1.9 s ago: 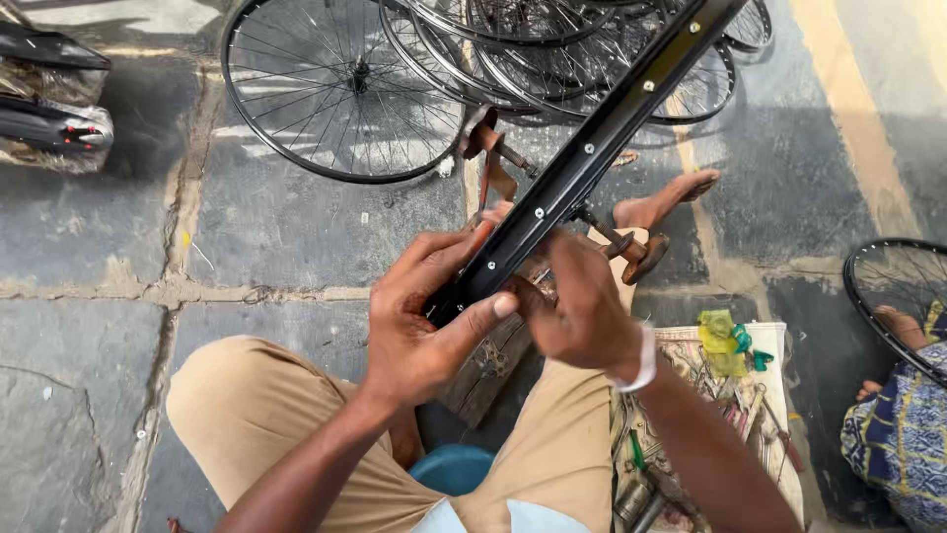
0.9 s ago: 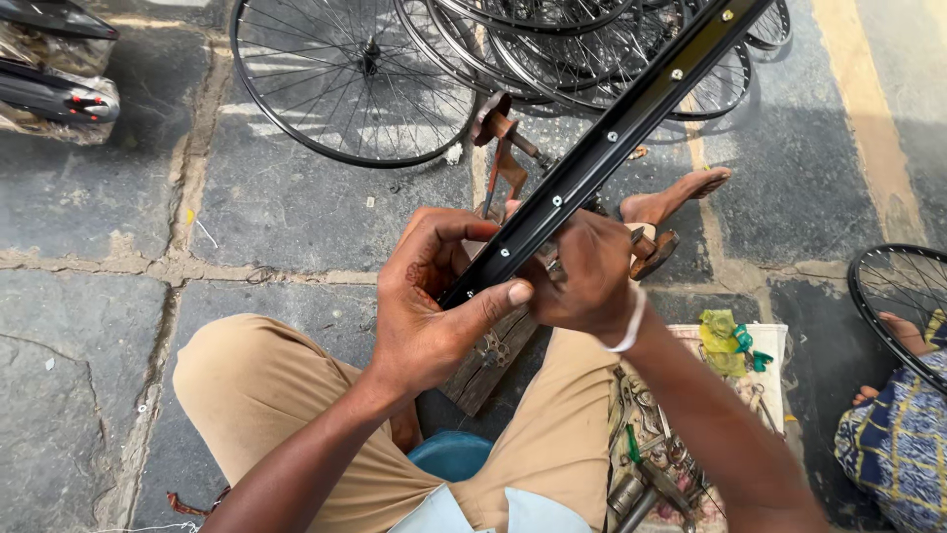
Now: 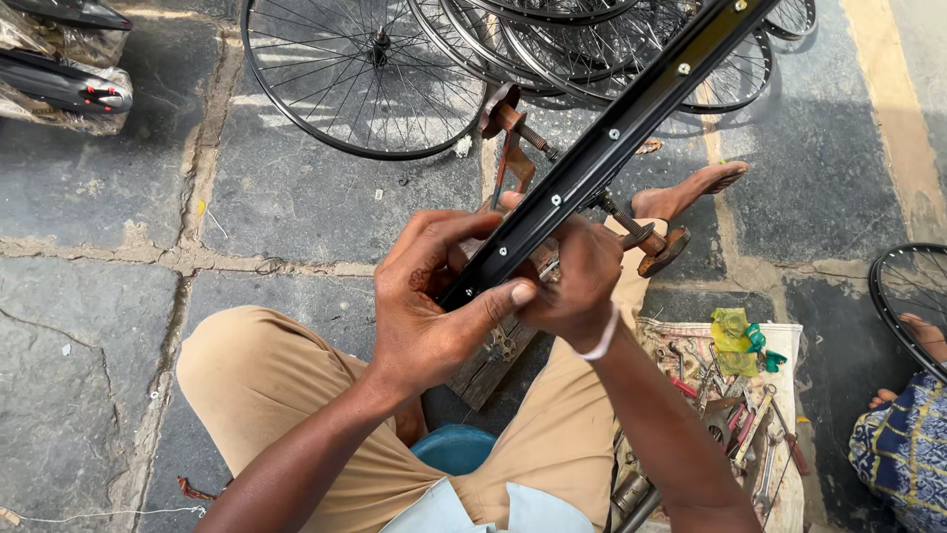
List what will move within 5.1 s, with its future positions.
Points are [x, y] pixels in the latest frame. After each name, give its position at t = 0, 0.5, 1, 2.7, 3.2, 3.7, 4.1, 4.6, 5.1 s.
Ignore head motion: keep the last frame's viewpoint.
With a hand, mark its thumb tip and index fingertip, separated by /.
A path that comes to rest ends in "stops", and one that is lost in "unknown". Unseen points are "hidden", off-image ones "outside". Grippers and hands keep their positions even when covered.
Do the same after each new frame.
black spoked bicycle wheel: [601, 148] [607, 157] [505, 220] [452, 266] [474, 254] [477, 250] [474, 248] [487, 241] [590, 174]
round metal spoke key: [549, 269] [562, 273] [538, 326] hidden [452, 358] [436, 365] [438, 358] [463, 356] hidden
left hand: [524, 294]/[493, 225] [550, 266]/[521, 190] [351, 294]/[374, 298] [426, 302]/[428, 298] [422, 300]/[421, 295] [424, 301]/[421, 292] [420, 304]/[412, 303] [429, 295]/[421, 303] [448, 203]/[464, 202]
right hand: [489, 257]/[523, 204] [534, 254]/[554, 225] [533, 331]/[527, 336] outside/[622, 508] [421, 361]/[453, 360] [421, 356]/[441, 363] [424, 349]/[441, 356] [452, 362]/[456, 360] [514, 313]/[520, 267]

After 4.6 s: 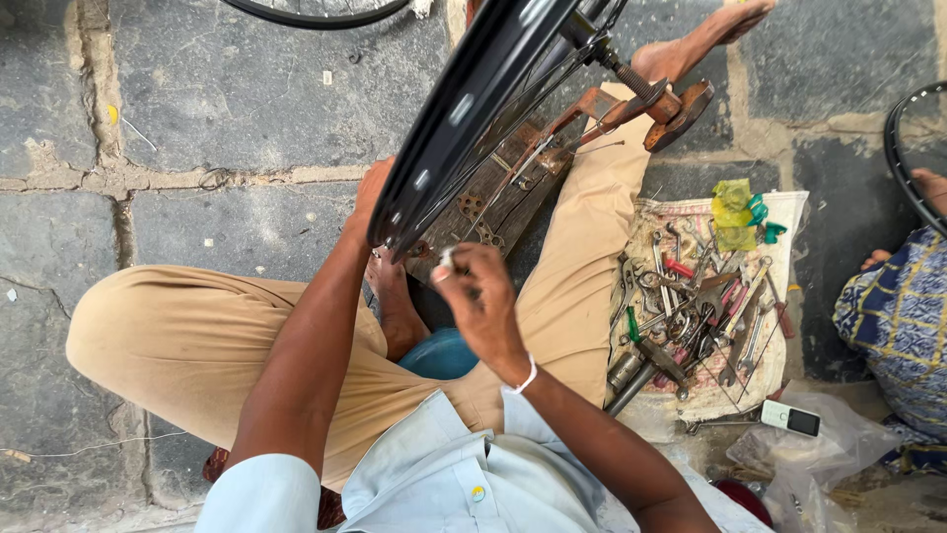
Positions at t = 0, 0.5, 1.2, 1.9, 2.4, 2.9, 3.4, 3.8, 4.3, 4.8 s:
black spoked bicycle wheel: [476, 107] outside outside outside [604, 30] [588, 17] [599, 18] stops
round metal spoke key: [447, 259] hidden hidden hidden [473, 157] [495, 125] [508, 141] [499, 137] [499, 131] [489, 139]
left hand: [414, 179]/[407, 189] [365, 63]/[405, 59] [521, 214]/[504, 124] [514, 214]/[488, 132] [504, 204]/[441, 56] [475, 195]/[432, 106] [474, 214]/[434, 131] [478, 219]/[426, 86] [494, 204]/[448, 111] [504, 206]/[449, 77]
right hand: [434, 268]/[440, 264] [493, 224]/[498, 159] [534, 149]/[574, 81] [512, 190]/[487, 101] [474, 180]/[491, 153] [490, 196]/[472, 119] [483, 203]/[453, 96] [471, 125]/[516, 96] [482, 174]/[515, 91] [488, 167]/[503, 114]

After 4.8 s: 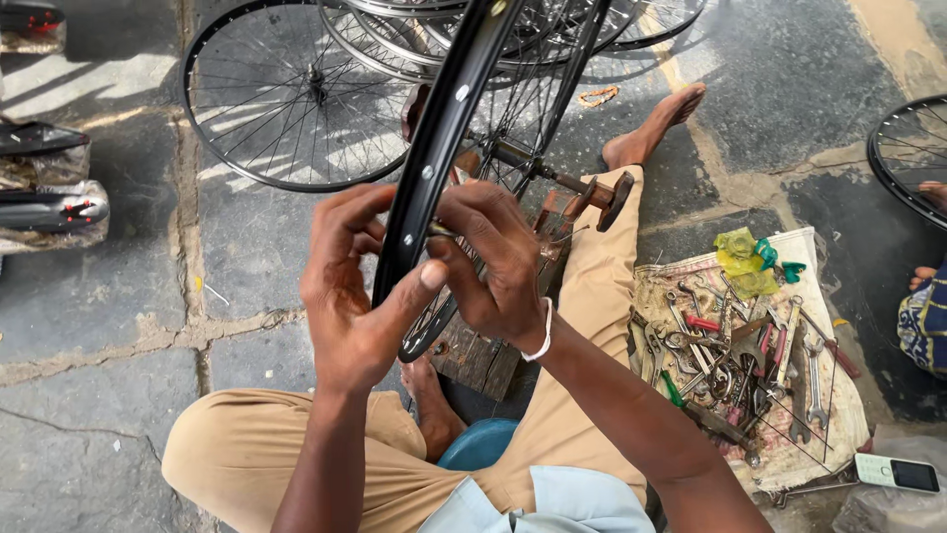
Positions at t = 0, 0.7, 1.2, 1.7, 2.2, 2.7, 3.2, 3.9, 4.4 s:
black spoked bicycle wheel: [476, 145] [484, 146] [481, 148] [487, 143] [483, 146] [498, 159] [452, 197] [448, 230] [448, 230]
round metal spoke key: [440, 228] [450, 209] [446, 217] [455, 229] [459, 214] [463, 215] [525, 286] [475, 297] [474, 298]
left hand: [445, 263]/[400, 197] [437, 261]/[408, 214] [442, 266]/[427, 213] [451, 257]/[417, 199] [449, 256]/[420, 227] [449, 246]/[402, 176] [339, 292]/[373, 295] [370, 320]/[381, 327] [387, 326]/[394, 332]
right hand: [443, 246]/[445, 211] [437, 248]/[421, 208] [441, 264]/[449, 224] [422, 225]/[460, 206] [451, 247]/[426, 211] [457, 231]/[450, 207] [522, 284]/[517, 287] [474, 310]/[476, 298] [472, 311]/[475, 300]

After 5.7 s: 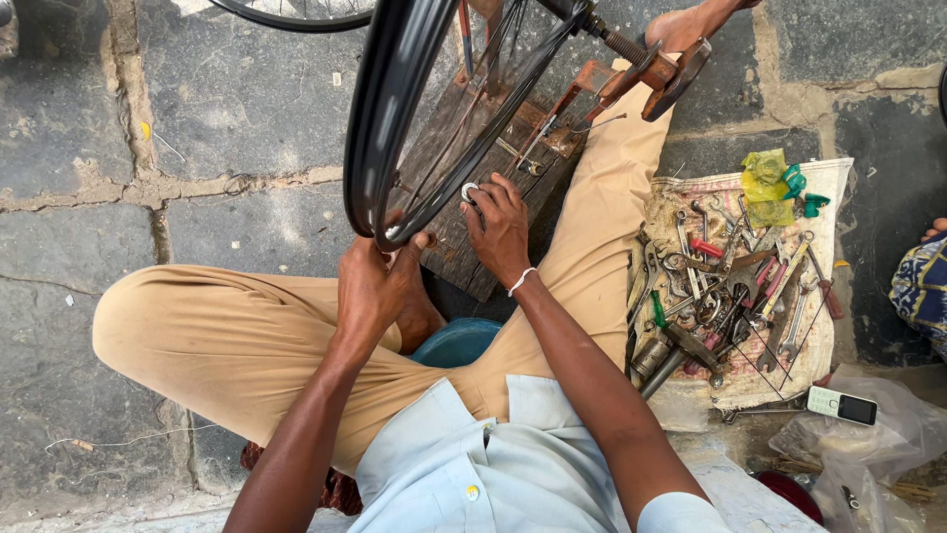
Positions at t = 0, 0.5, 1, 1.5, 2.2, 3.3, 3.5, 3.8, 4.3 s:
black spoked bicycle wheel: [441, 104] [443, 114] [448, 109] [459, 104] [467, 86] [396, 129] [398, 121] [436, 103] [412, 113]
round metal spoke key: [469, 192] [477, 192] [473, 194] [476, 191] [413, 220] [388, 241] [387, 225] [390, 238] [395, 237]
left hand: [427, 242]/[403, 216] [316, 146]/[299, 133] [422, 149]/[382, 110] [418, 245]/[406, 224] [394, 261]/[349, 196] [411, 252]/[373, 231] [422, 234]/[406, 221] [350, 205]/[399, 210] [399, 265]/[363, 242]
right hand: [467, 206]/[471, 192] [471, 207]/[475, 194] [469, 207]/[473, 193] [472, 204]/[477, 192] [429, 237]/[432, 210] [404, 248]/[412, 224] [404, 241]/[410, 220] [387, 271]/[397, 247] [397, 274]/[401, 252]

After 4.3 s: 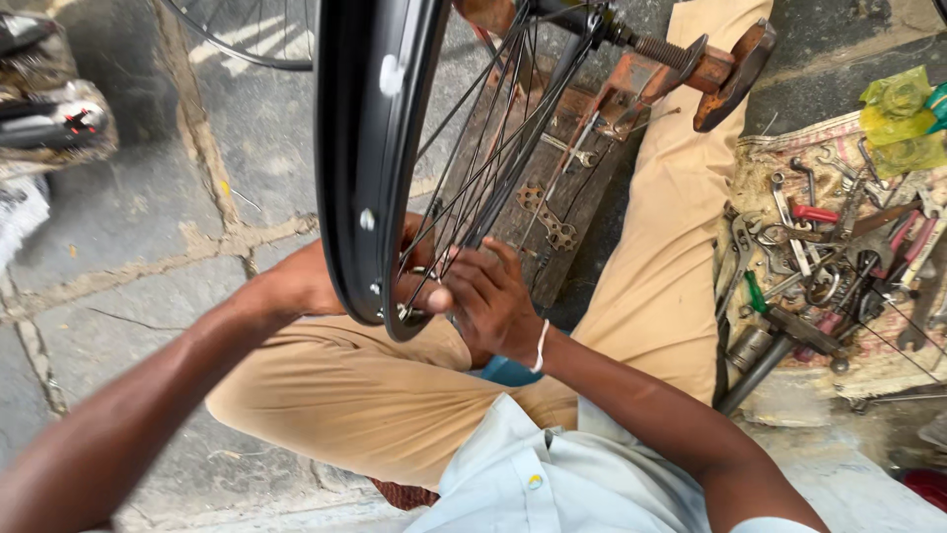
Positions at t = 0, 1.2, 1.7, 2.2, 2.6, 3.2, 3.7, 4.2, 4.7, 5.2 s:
black spoked bicycle wheel: [429, 141] [445, 140] [415, 130] [456, 130] [448, 133] [445, 142] [455, 146] [452, 148] [441, 149] [462, 142]
round metal spoke key: [426, 277] [421, 282] [400, 263] [426, 243] [438, 240] [437, 244] [436, 265] [432, 274] [416, 285] [438, 267]
left hand: [432, 306]/[398, 285] [435, 305]/[403, 285] [402, 261]/[389, 243] [421, 244]/[420, 225] [441, 246]/[414, 238] [444, 250]/[417, 238] [427, 259]/[429, 239] [450, 263]/[409, 257] [378, 251]/[423, 246] [451, 280]/[418, 258]
right hand: [447, 300]/[446, 279] [442, 289]/[444, 266] [461, 258]/[465, 232] [463, 267]/[463, 246] [452, 276]/[458, 251] [456, 267]/[459, 248] [459, 264]/[458, 246] [459, 260]/[463, 251] [440, 292]/[444, 277] [451, 270]/[459, 249]

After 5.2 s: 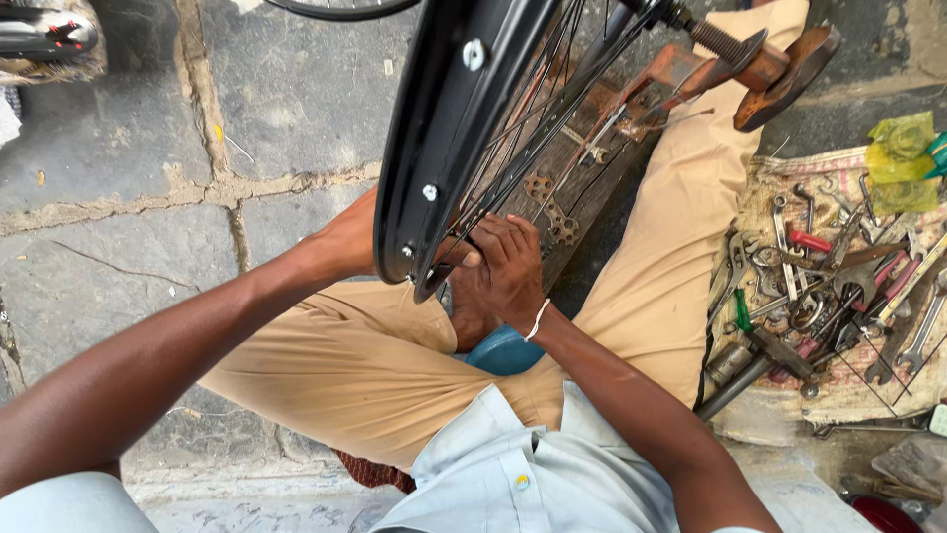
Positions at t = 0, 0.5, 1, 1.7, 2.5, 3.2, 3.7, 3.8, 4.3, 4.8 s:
black spoked bicycle wheel: [485, 126] [491, 118] [481, 106] [455, 109] [500, 74] [488, 37] [489, 40] [477, 30] [485, 38] [498, 23]
round metal spoke key: [451, 252] [444, 250] [435, 248] [426, 250] [419, 232] [408, 204] [407, 202] [397, 191] [405, 179] hidden
left hand: [464, 266]/[430, 241] [407, 256]/[449, 236] [449, 244]/[432, 203] [437, 249]/[451, 243] [295, 209]/[329, 188] [356, 242]/[363, 210] [347, 225]/[375, 187] [345, 220]/[359, 183] [350, 206]/[370, 173] [346, 194]/[358, 182]
right hand: [460, 256]/[470, 236] [441, 283]/[450, 274] [451, 257]/[457, 238] [452, 265]/[459, 235] [427, 258]/[426, 221] [419, 242]/[398, 178] [411, 200]/[419, 167] [424, 215]/[413, 164] [420, 210]/[433, 151] [394, 214]/[407, 181]

